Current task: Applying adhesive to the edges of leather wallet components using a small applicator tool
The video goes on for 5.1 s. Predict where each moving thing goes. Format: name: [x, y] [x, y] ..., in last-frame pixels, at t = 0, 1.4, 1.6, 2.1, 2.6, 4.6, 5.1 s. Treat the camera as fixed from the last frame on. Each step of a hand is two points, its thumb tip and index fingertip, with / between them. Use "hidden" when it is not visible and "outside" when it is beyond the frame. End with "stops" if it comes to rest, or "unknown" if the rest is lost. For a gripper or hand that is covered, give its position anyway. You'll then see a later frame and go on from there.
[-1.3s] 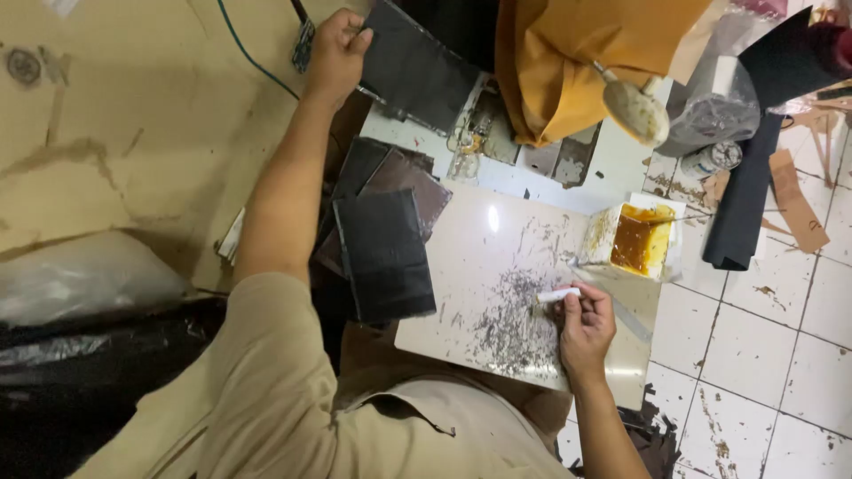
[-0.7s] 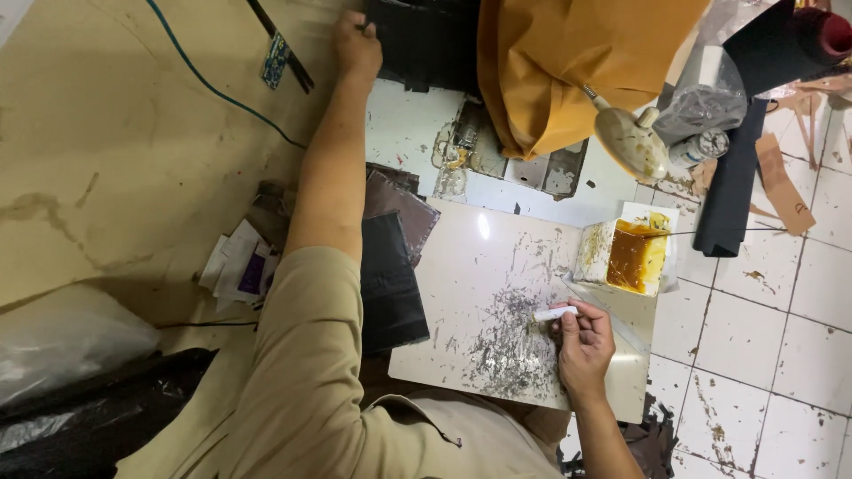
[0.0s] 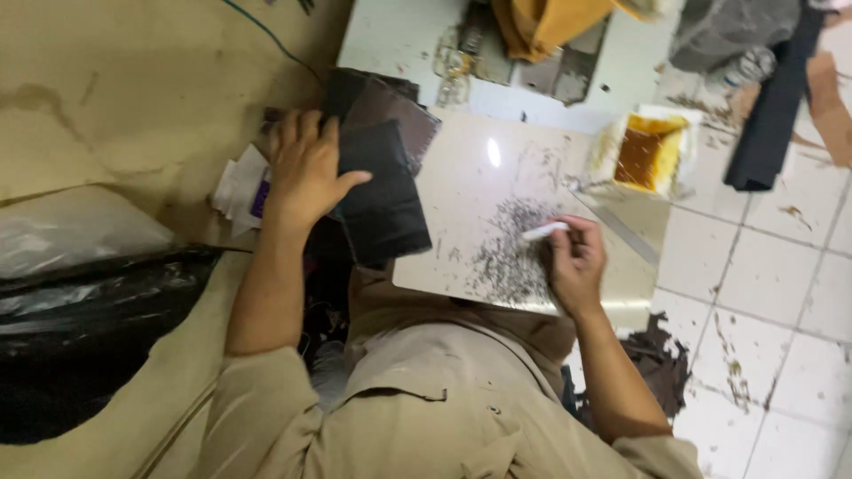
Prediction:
small white glue applicator: [543, 232] [649, 162] [583, 233] [518, 151] [513, 164] [497, 276] [510, 234]
black leather wallet panel: [377, 193] [468, 215] [464, 216] [461, 214] [459, 213] hidden [464, 214]
left hand: [365, 177]/[333, 122] [475, 173]/[461, 149] [473, 174]/[454, 153] stops
right hand: [555, 227]/[560, 217] [660, 150]/[659, 147] [597, 223]/[591, 212] [527, 140]/[530, 134] [521, 152]/[520, 150] [497, 277]/[496, 270] [517, 232]/[517, 225]

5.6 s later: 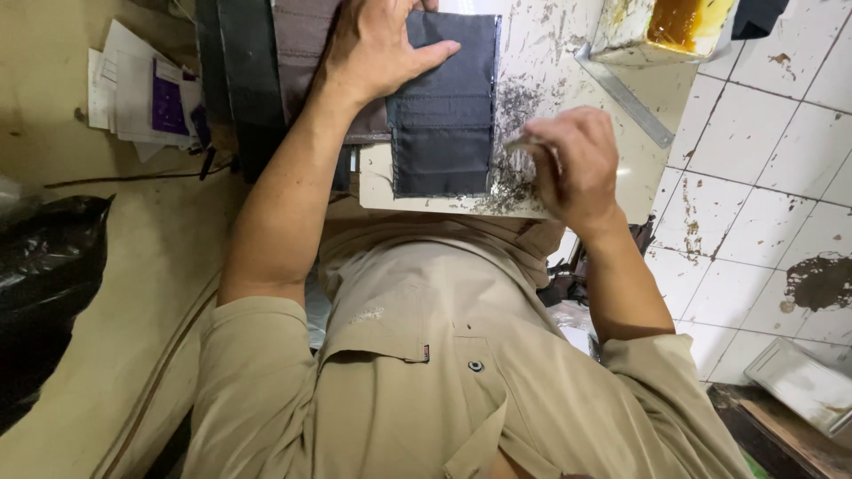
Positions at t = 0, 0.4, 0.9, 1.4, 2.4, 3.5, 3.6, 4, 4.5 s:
small white glue applicator: [522, 142] [510, 60] [530, 84] [560, 66] [554, 56] [483, 142] [457, 180] [750, 30] outside
black leather wallet panel: [445, 105] [444, 108] [443, 106] [452, 98] outside hidden hidden hidden hidden
brown leather wallet panel: [309, 43] [309, 43] [309, 43] [309, 43] [309, 43] [309, 43] [342, 84] [369, 94] [458, 136]
left hand: [454, 46]/[423, 18] [456, 49]/[425, 17] [454, 46]/[421, 12] [444, 39]/[450, 15] outside [334, 60]/[246, 10] [356, 81]/[260, 18] [334, 52]/[320, 45] [466, 81]/[472, 15]
right hand: [526, 145]/[530, 130] [504, 52]/[516, 45] [524, 86]/[530, 75] [584, 61]/[595, 41] [575, 53]/[581, 35] [495, 130]/[496, 114] [466, 175]/[461, 159] [791, 27]/[805, 4] outside

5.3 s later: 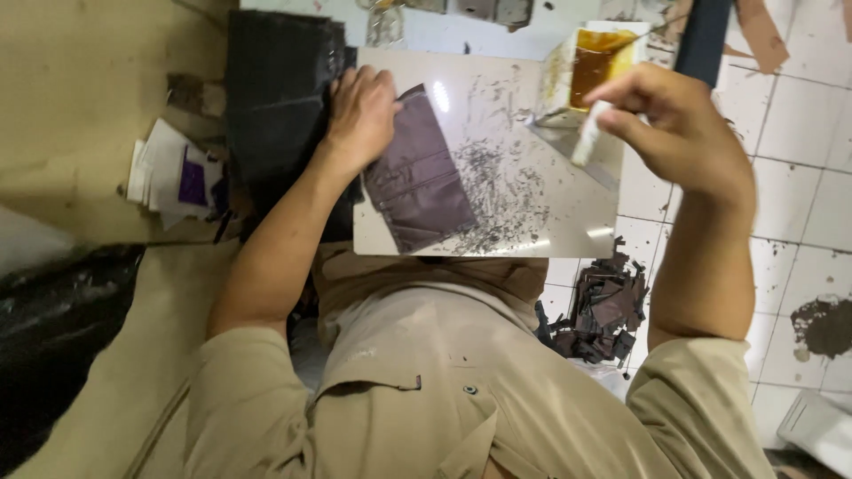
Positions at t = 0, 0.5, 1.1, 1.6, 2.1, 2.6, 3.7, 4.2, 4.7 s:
small white glue applicator: [590, 133] [492, 81] [474, 79] [473, 85] [472, 107] [473, 138] [472, 189] [472, 232] [484, 157]
left hand: [396, 105]/[388, 99] [431, 96]/[422, 85] stops
right hand: [598, 113]/[589, 101] [510, 68]/[506, 59] [484, 64]/[484, 57] [481, 71]/[482, 66] [479, 92]/[478, 90] [480, 129]/[479, 121] [484, 185]/[478, 178] [475, 234]/[471, 226] [488, 155]/[486, 149]

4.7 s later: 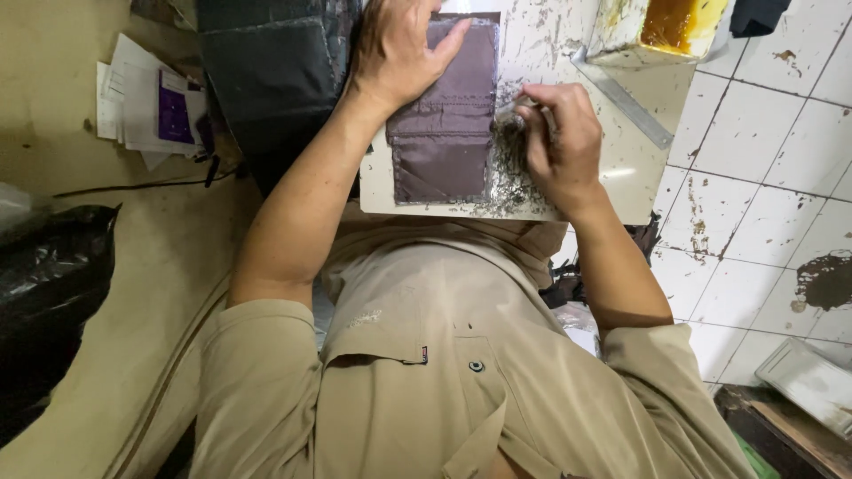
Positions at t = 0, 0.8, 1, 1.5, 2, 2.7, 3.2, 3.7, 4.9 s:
small white glue applicator: [520, 105] [520, 6] [510, 2] [518, 1] [549, 45] [543, 55] [540, 46] [537, 50] [763, 4]
brown leather wallet panel: [443, 110] [443, 112] [442, 112] [443, 112] [439, 114] outside outside outside hidden
black leather wallet panel: [273, 47] [273, 47] [273, 47] [273, 47] [273, 47] [273, 47] [273, 47] [273, 47] [436, 126]
left hand: [468, 21]/[443, 7] [468, 22]/outside [468, 21]/outside [467, 21]/outside [470, 28]/outside outside outside unknown
right hand: [525, 103]/[524, 95] outside outside outside [564, 33]/[565, 19] [566, 47]/[569, 34] [559, 40]/[563, 27] [561, 41]/[567, 24] outside

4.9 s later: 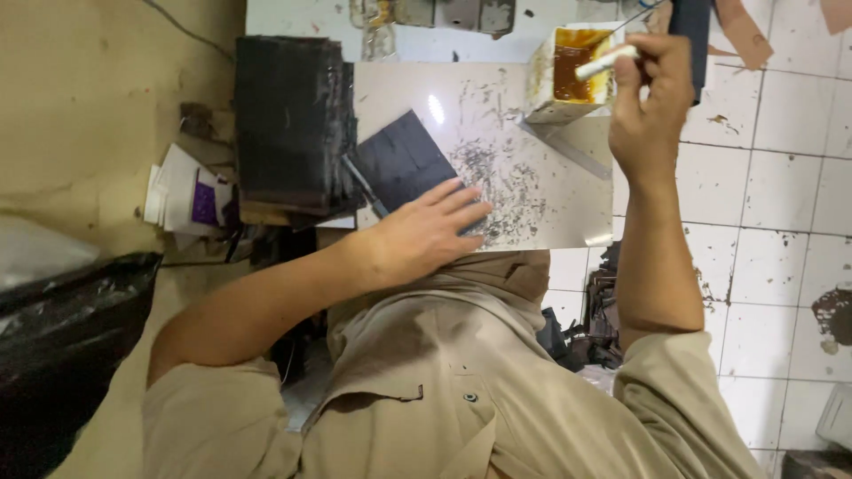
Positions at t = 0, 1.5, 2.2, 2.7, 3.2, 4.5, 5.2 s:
small white glue applicator: [606, 63] [564, 98] [452, 91] [452, 117] [454, 145] [457, 199] [463, 230]
left hand: [462, 245]/[466, 238] [420, 127]/[401, 108] [427, 130]/[400, 105] [427, 131]/[400, 106] stops
right hand: [624, 57]/[624, 45] [576, 79]/[590, 61] [460, 75]/[462, 72] [457, 104]/[457, 100] [459, 136]/[459, 130] [463, 191]/[458, 186] [460, 235]/[458, 226]

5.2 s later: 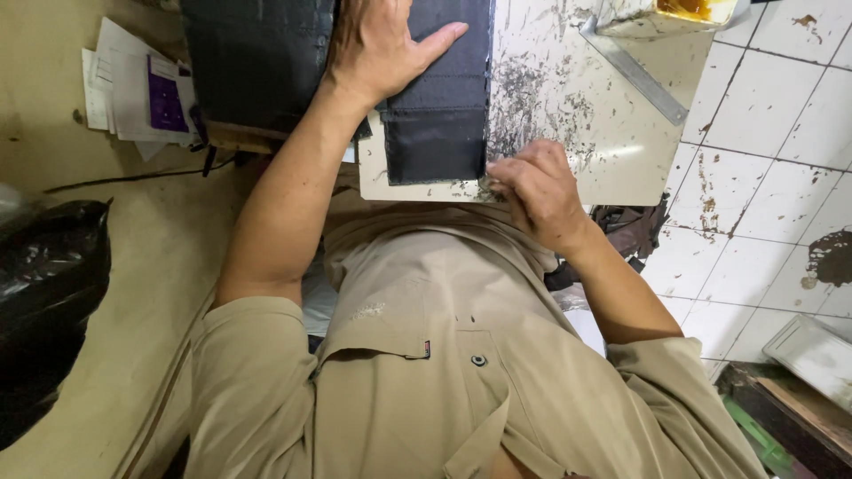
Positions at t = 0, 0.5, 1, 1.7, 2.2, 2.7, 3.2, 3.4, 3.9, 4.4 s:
small white glue applicator: [497, 178] [588, 85] [575, 79] [573, 76] [576, 77] [526, 141] outside outside outside outside
black leather wallet panel: [446, 98] [451, 105] outside outside outside hidden hidden hidden hidden hidden
black leather wallet panel: [256, 53] [256, 53] [256, 53] [256, 53] [256, 53] [256, 53] [400, 107] [429, 122] [437, 95] [433, 98]
right hand: [493, 185]/[491, 171] [619, 79]/[621, 67] [602, 72]/[605, 59] [597, 67]/[601, 52] [600, 68]/[606, 56] [547, 134]/[546, 118] outside outside outside outside

